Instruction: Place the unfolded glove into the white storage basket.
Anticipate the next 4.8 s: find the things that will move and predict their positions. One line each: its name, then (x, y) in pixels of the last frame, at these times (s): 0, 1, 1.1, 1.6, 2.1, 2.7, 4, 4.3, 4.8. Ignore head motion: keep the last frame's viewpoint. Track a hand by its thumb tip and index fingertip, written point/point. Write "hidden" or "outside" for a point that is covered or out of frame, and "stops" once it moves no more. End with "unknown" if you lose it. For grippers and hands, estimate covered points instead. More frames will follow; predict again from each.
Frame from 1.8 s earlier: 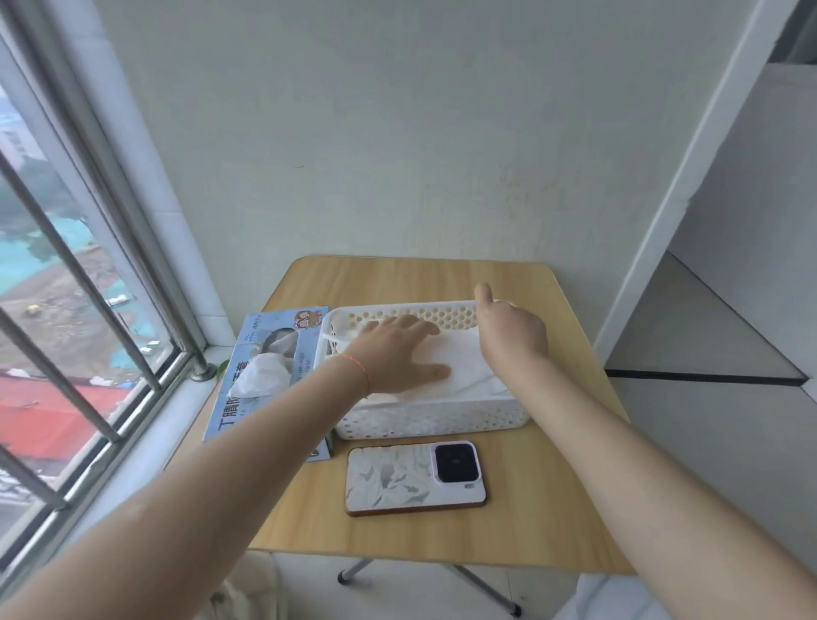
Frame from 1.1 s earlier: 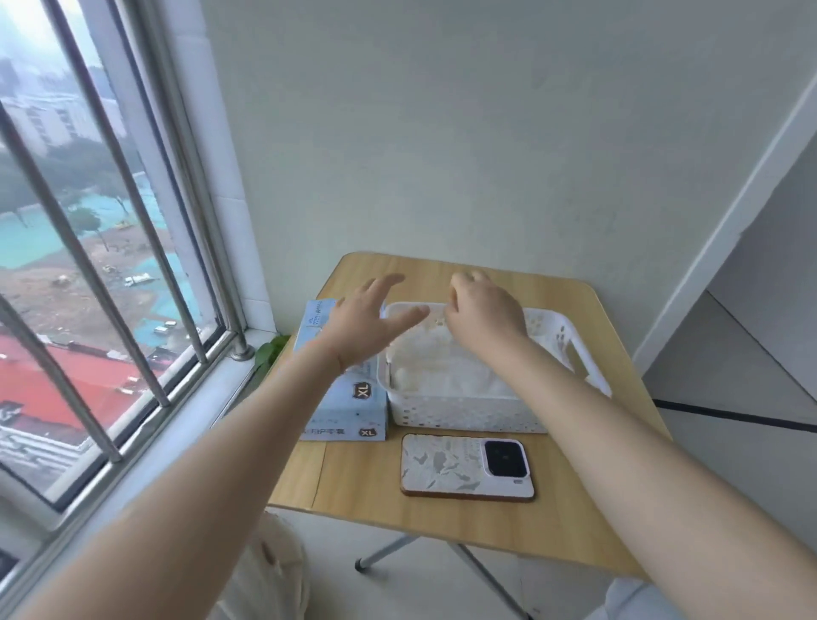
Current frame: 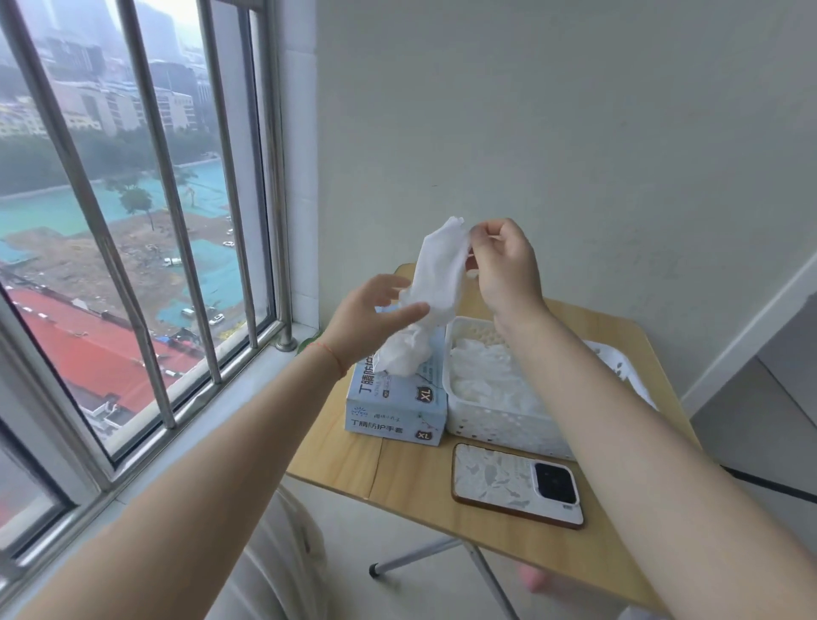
white disposable glove: (434, 284) (433, 362) (458, 374) (448, 372) (455, 370) (466, 352) (571, 390) (532, 399) (532, 399)
left hand: (427, 307)/(412, 287) (429, 310)/(427, 305) (455, 303)/(446, 307) (437, 308)/(437, 310) (430, 343)/(442, 343) (428, 315)/(425, 320) (558, 373)/(540, 341) (453, 346)/(434, 307) (408, 390)/(389, 314)
right hand: (478, 229)/(473, 236) (467, 315)/(464, 301) (467, 308)/(467, 300) (477, 325)/(479, 321) (499, 292)/(510, 298) (528, 298)/(545, 304) (613, 354)/(615, 342) (475, 323)/(474, 328) (425, 299)/(419, 310)

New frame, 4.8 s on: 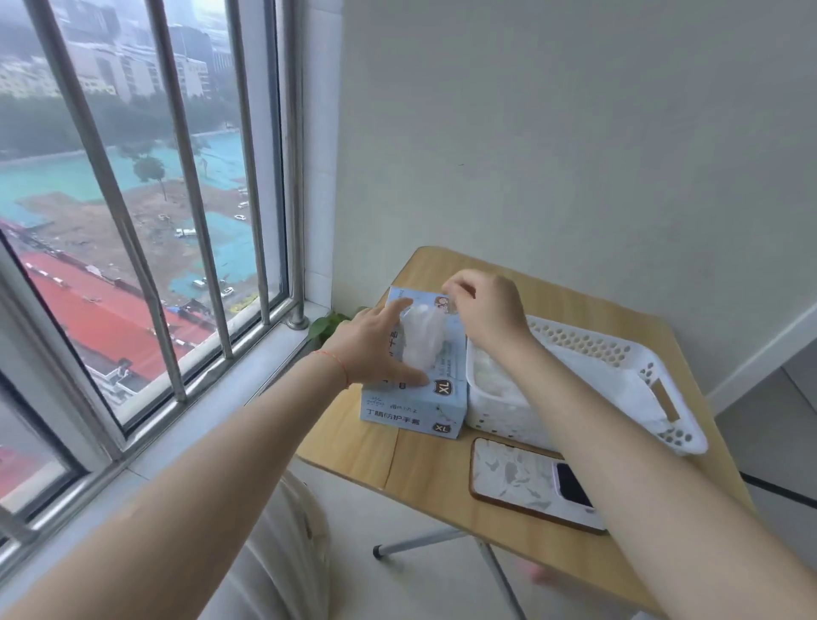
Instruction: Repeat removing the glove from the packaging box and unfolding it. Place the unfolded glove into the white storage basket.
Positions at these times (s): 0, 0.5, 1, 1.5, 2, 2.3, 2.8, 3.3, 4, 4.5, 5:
white disposable glove: (423, 332) (428, 317) (473, 301) (512, 320) (478, 385) (472, 360) (498, 343) (588, 387) (557, 387) stops
white disposable glove: hidden hidden hidden hidden hidden hidden hidden hidden hidden (409, 342) (440, 299)
left hand: (429, 379)/(411, 298) (428, 380)/(400, 290) (468, 295)/(455, 274) (478, 279)/(482, 287) (517, 291)/(502, 299) (464, 344)/(448, 348) (470, 301)/(469, 302) (582, 360)/(576, 342) (578, 331)/(557, 311) (438, 385)/(417, 315) (439, 388)/(402, 302)
right hand: (451, 285)/(444, 296) (451, 278)/(451, 282) (492, 241)/(493, 250) (538, 260)/(527, 253) (507, 287)/(482, 298) (498, 275)/(501, 292) (561, 303)/(568, 319) (627, 345)/(643, 332) (615, 333)/(613, 321) (413, 351)/(428, 357) (475, 246)/(473, 250)

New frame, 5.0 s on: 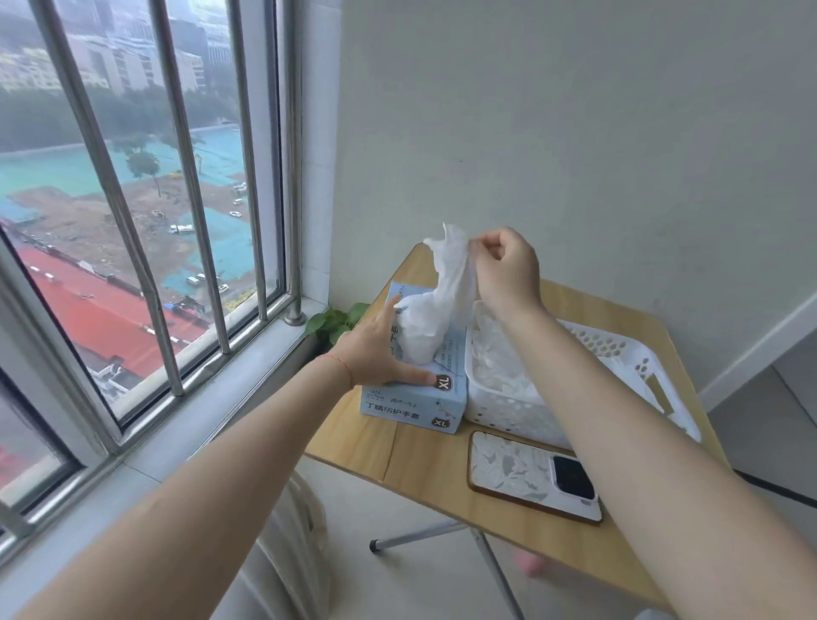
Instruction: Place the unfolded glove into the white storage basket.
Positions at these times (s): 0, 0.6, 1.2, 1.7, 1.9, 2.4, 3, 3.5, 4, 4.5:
white disposable glove: (440, 294) (486, 258) (526, 315) (488, 367) (473, 379) (509, 368) (509, 337) (570, 376) (597, 383) (596, 386)
left hand: (438, 382)/(402, 297) (434, 336)/(423, 342) (504, 243)/(512, 271) (532, 270)/(528, 274) (514, 296)/(506, 294) (478, 361)/(469, 363) (470, 303)/(455, 306) (532, 302)/(546, 297) (563, 390)/(591, 344) (585, 364)/(578, 333)
right hand: (475, 241)/(473, 246) (534, 203)/(522, 209) (535, 248)/(531, 247) (553, 235)/(491, 301) (504, 290)/(494, 300) (560, 272)/(577, 277) (576, 312)/(566, 318) (648, 352)/(641, 352) (652, 368)/(636, 343) (644, 373)/(634, 341)

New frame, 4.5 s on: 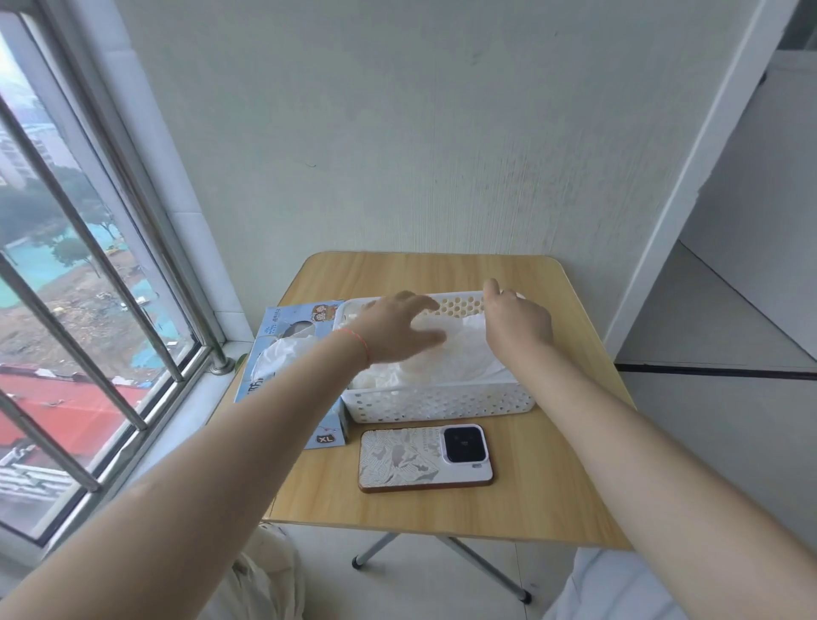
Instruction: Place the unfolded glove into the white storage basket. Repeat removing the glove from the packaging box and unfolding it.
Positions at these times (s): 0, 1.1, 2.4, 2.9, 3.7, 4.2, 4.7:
white disposable glove: (453, 352) (401, 395) (401, 395) (401, 395) hidden hidden hidden
white disposable glove: (281, 355) (279, 361) (285, 407) (289, 370) (397, 334) (442, 347) (450, 345)
left hand: (442, 333)/(438, 304) (301, 394)/(275, 317) (288, 324)/(299, 329) (269, 298)/(276, 313) (368, 310)/(371, 308) (416, 319)/(431, 315) (448, 352)/(442, 327)
right hand: (513, 320)/(498, 293) (274, 350)/(287, 346) (336, 322)/(325, 335) (327, 295)/(333, 309) (455, 293)/(462, 308) (485, 306)/(487, 302) (504, 315)/(492, 295)

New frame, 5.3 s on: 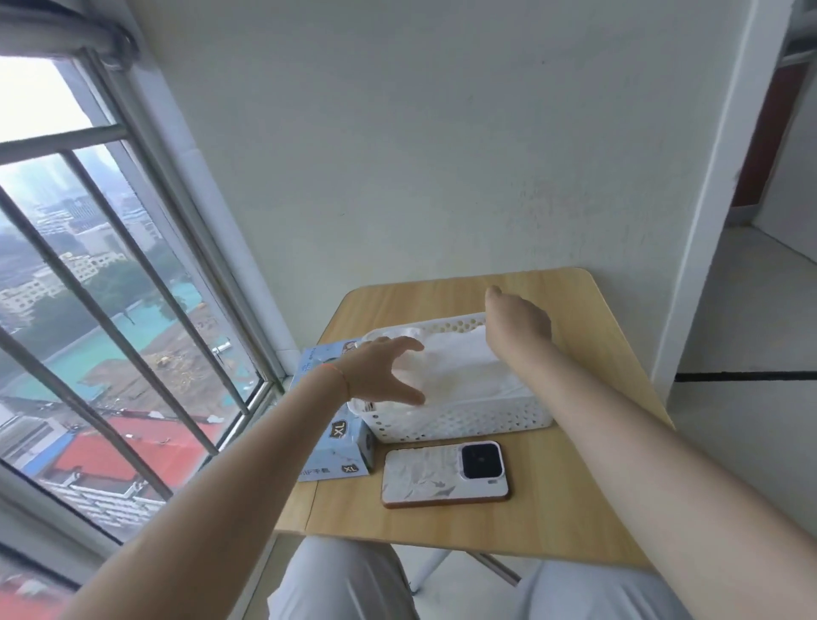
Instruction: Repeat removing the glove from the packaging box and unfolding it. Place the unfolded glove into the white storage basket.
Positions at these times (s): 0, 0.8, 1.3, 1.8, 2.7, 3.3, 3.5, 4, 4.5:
white disposable glove: (449, 364) (449, 370) (436, 370) (341, 393) stops
white disposable glove: hidden (320, 394) (320, 394) (320, 394) (308, 371) (277, 334) (294, 373) (315, 376) (330, 367)
left hand: (424, 397)/(420, 350) (457, 398)/(451, 350) (462, 396)/(450, 347) (335, 402)/(313, 349) (337, 414)/(294, 346) (271, 314)/(270, 315) (280, 333)/(279, 322) (286, 314)/(299, 325) (321, 350)/(325, 351)
right hand: (516, 322)/(501, 302) (442, 395)/(460, 358) (447, 394)/(458, 355) (316, 366)/(320, 368) (321, 341)/(319, 346) (307, 307)/(310, 300) (299, 300)/(294, 320) (322, 314)/(328, 317) (323, 297)/(322, 304)

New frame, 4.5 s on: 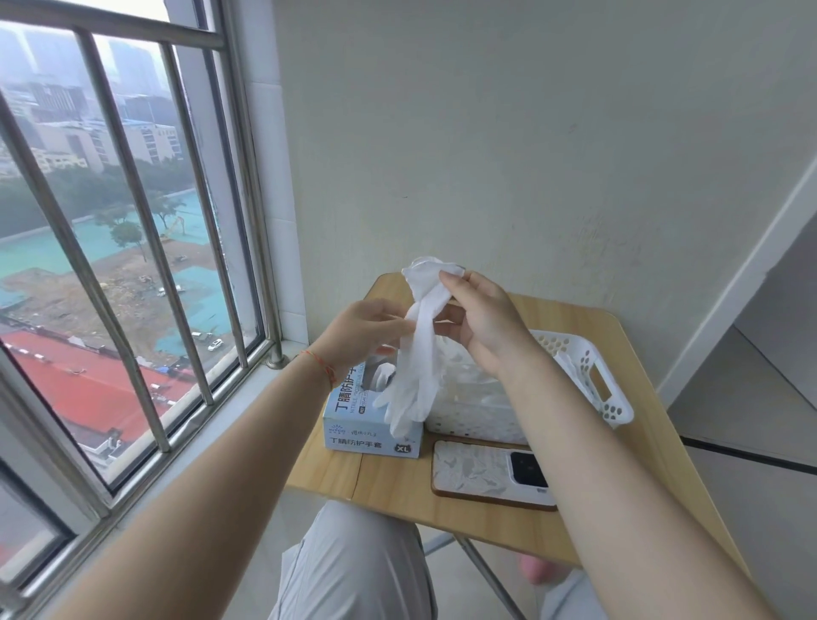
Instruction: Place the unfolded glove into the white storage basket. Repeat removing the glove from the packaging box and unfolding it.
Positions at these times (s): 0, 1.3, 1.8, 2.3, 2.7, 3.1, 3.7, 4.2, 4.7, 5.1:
white disposable glove: (419, 345) (419, 368) (404, 372) (484, 373) (496, 375) (513, 374) (513, 384) (546, 377) stops
white disposable glove: hidden hidden hidden hidden hidden hidden (393, 374) (393, 374) (375, 341) (379, 320)
left hand: (414, 326)/(410, 328) (403, 365)/(394, 366) (363, 352)/(381, 333) (439, 297)/(451, 295) (452, 370)/(472, 355) (479, 322)/(486, 329) (505, 407)/(503, 360) (391, 322)/(408, 313) (400, 401)/(359, 334) (380, 325)/(373, 332)
right hand: (439, 277)/(430, 283) (467, 300)/(466, 307) (465, 325)/(463, 330) (559, 330)/(564, 331) (554, 348)/(537, 340) (574, 337)/(564, 346) (566, 373)/(562, 357) (448, 329)/(437, 334) (403, 299)/(398, 306) (411, 283)/(409, 287)

